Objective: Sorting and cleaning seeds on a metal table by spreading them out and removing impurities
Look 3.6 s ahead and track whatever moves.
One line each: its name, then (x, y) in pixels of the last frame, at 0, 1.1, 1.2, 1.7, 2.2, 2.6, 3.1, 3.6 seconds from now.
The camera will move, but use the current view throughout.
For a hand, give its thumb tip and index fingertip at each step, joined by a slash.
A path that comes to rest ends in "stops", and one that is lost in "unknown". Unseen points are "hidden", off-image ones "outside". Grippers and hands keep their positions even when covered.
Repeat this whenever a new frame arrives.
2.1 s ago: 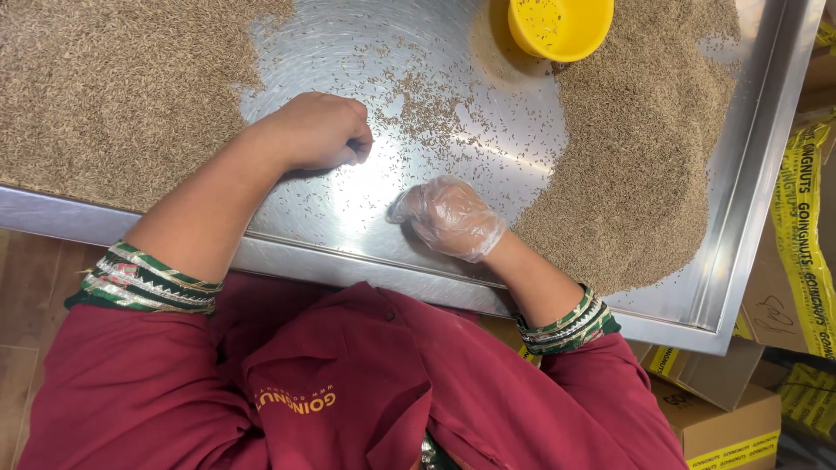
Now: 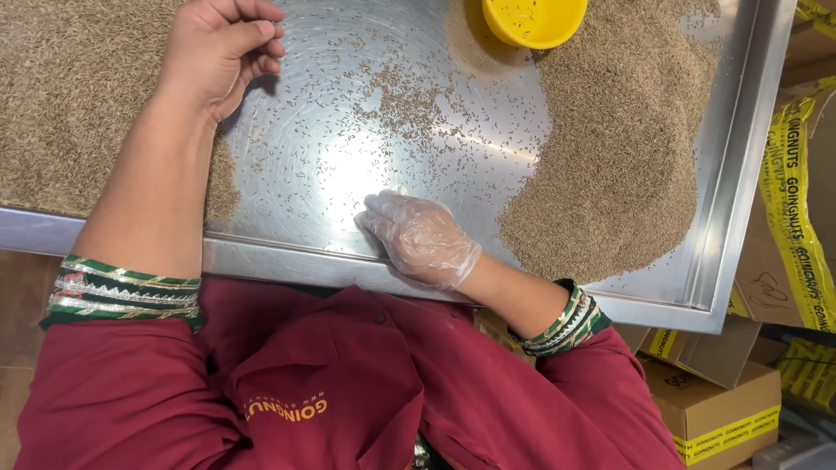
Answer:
handful of brown seeds: (405, 104) (405, 104) (405, 104) (410, 101) (399, 96) (385, 95) (386, 82) (391, 84)
left hand: (277, 29)/(277, 18) (274, 19)/(277, 12) (272, 17)/(273, 6) (268, 18)/(268, 6) (275, 18)/(271, 9) (282, 27)/(283, 15) (331, 46)/(343, 43) (389, 125)/(393, 125)
right hand: (364, 225)/(367, 212) (368, 253)/(354, 230) (384, 215)/(372, 196) (383, 201)/(376, 168) (379, 189)/(369, 136) (430, 123)/(427, 88) (409, 119)/(404, 105) (447, 105)/(436, 80)

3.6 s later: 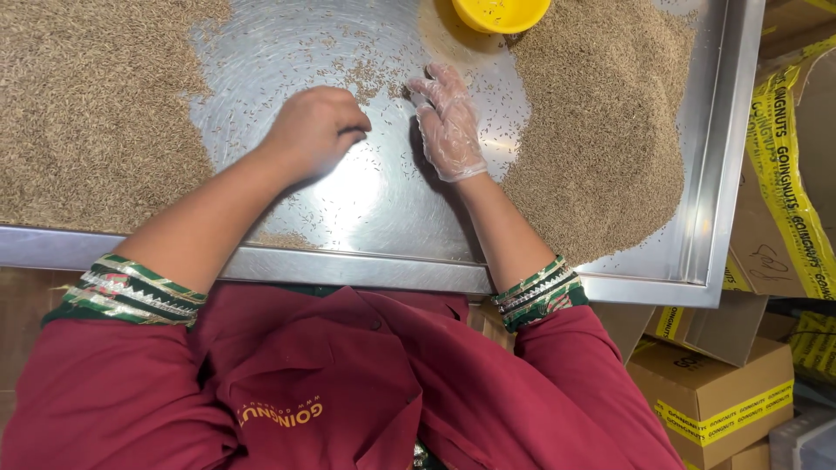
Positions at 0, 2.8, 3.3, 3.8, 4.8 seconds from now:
left hand: (367, 131)/(371, 131) outside (355, 155)/(358, 156) (362, 152)/(353, 159) outside
right hand: (424, 107)/(412, 83) (396, 201)/(411, 204) (408, 198)/(407, 201) (416, 179)/(422, 188) (415, 157)/(418, 175)

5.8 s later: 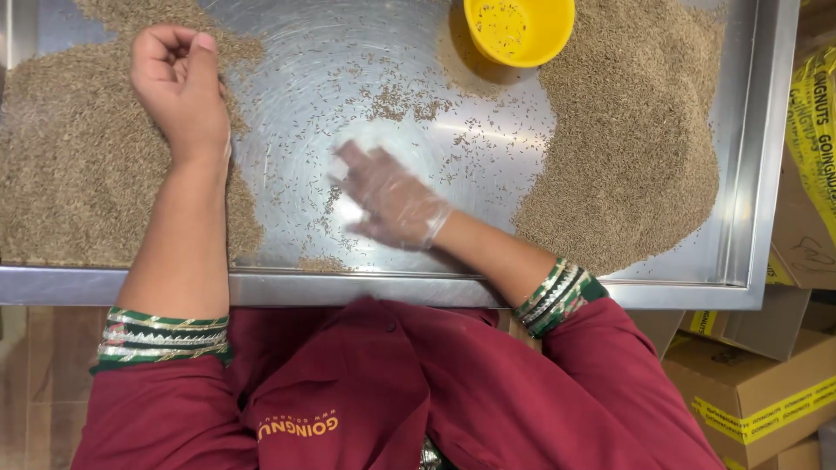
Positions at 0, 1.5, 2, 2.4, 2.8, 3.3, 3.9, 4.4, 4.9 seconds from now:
handful of brown seeds: (385, 107) (364, 116) (353, 112) (333, 128) (328, 153) (280, 196) hidden hidden hidden
left hand: (209, 37)/(196, 41) (198, 32)/(185, 37) (204, 33)/(190, 33) (225, 33)/(212, 36) (208, 23)/(198, 26) (187, 16)/(179, 21) (187, 19)/(178, 25) (218, 23)/(209, 30) (225, 27)/(220, 33)
right hand: (345, 227)/(330, 167) (356, 221)/(348, 142) (360, 198)/(352, 116) (375, 83)/(425, 14) (350, 66)/outside (355, 254)/(319, 165) (240, 240)/(216, 161) (495, 145)/(547, 96) (623, 127)/(637, 94)

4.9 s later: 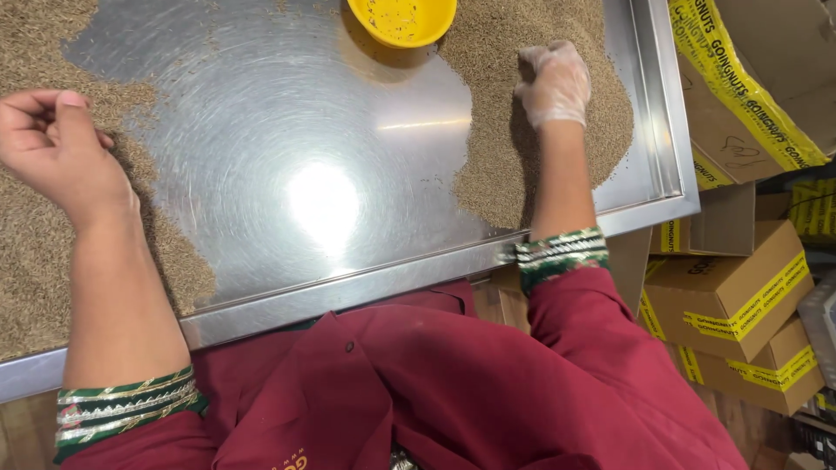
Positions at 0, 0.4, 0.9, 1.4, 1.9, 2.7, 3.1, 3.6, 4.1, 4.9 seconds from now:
handful of brown seeds: (538, 63) (425, 105) (251, 196) stops
left hand: (68, 96)/(62, 103) (63, 99)/(49, 107) (67, 103)/(52, 121) (224, 182)/(227, 170) (257, 219)/(268, 219) (252, 222)/(262, 221) (254, 217)/(265, 224) (192, 169)/(187, 160) (101, 120)/(99, 116) (82, 122)/(60, 123)
right hand: (518, 90)/(522, 56) (434, 105)/(422, 93) (386, 115)/(373, 117) (453, 70)/(440, 80) (535, 50)/(531, 38) (452, 72)/(446, 65) (451, 72)/(445, 65) (448, 74)/(442, 67) (420, 113)/(397, 120) (359, 240)/(370, 238)

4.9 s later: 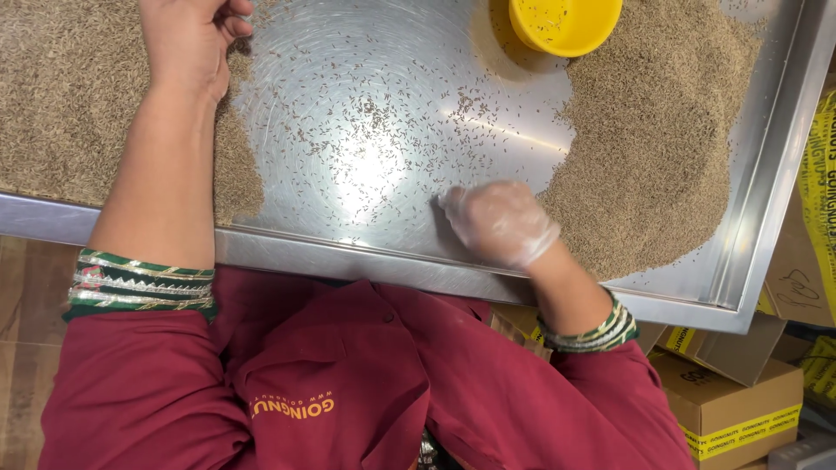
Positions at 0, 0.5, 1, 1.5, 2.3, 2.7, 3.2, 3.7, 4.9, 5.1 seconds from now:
handful of brown seeds: (374, 133) (374, 133) (365, 131) (351, 139) (354, 131) (348, 127) (300, 176) (247, 176) hidden hidden
right hand: (442, 206)/(450, 208) (441, 225)/(425, 215) (397, 226)/(367, 224) (369, 198)/(376, 166) (419, 147)/(441, 84) (415, 89)/(470, 30) (360, 238)/(332, 165) (263, 217)/(240, 142) (629, 166)/(647, 134) (626, 139)/(622, 132)

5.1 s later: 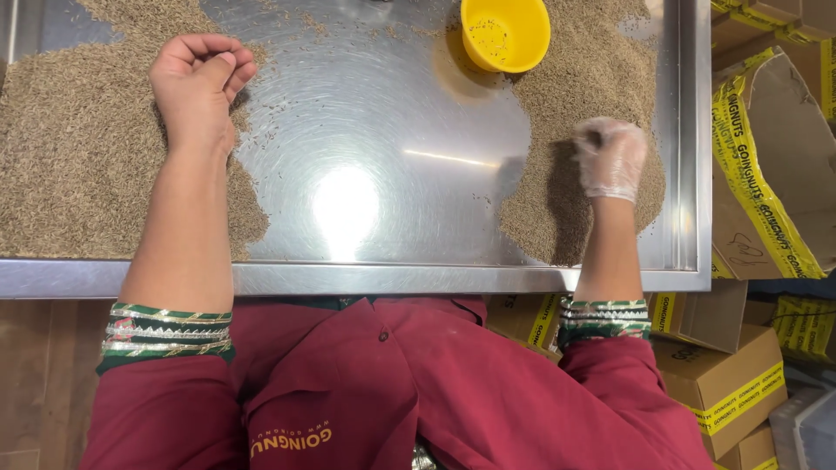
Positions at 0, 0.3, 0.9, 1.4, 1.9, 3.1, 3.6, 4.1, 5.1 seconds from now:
handful of brown seeds: (588, 138) (481, 107) (398, 126) (380, 128) (380, 128) (380, 128) (373, 130) (375, 126) (330, 137)
left hand: (235, 56)/(226, 43) (232, 53)/(225, 41) (235, 56)/(229, 46) (238, 63)/(229, 55) (237, 68)/(231, 58) (234, 77)/(233, 60) (230, 81)/(233, 62) (224, 76)/(224, 60) (225, 69)/(224, 53)
right hand: (574, 136)/(570, 131) (486, 97)/(474, 86) (471, 98)/(462, 105) (463, 149)/(454, 160) (397, 218)/(398, 213) (402, 204)/(404, 187) (345, 252)/(315, 214) (340, 237)/(321, 195) (372, 162)/(404, 103)

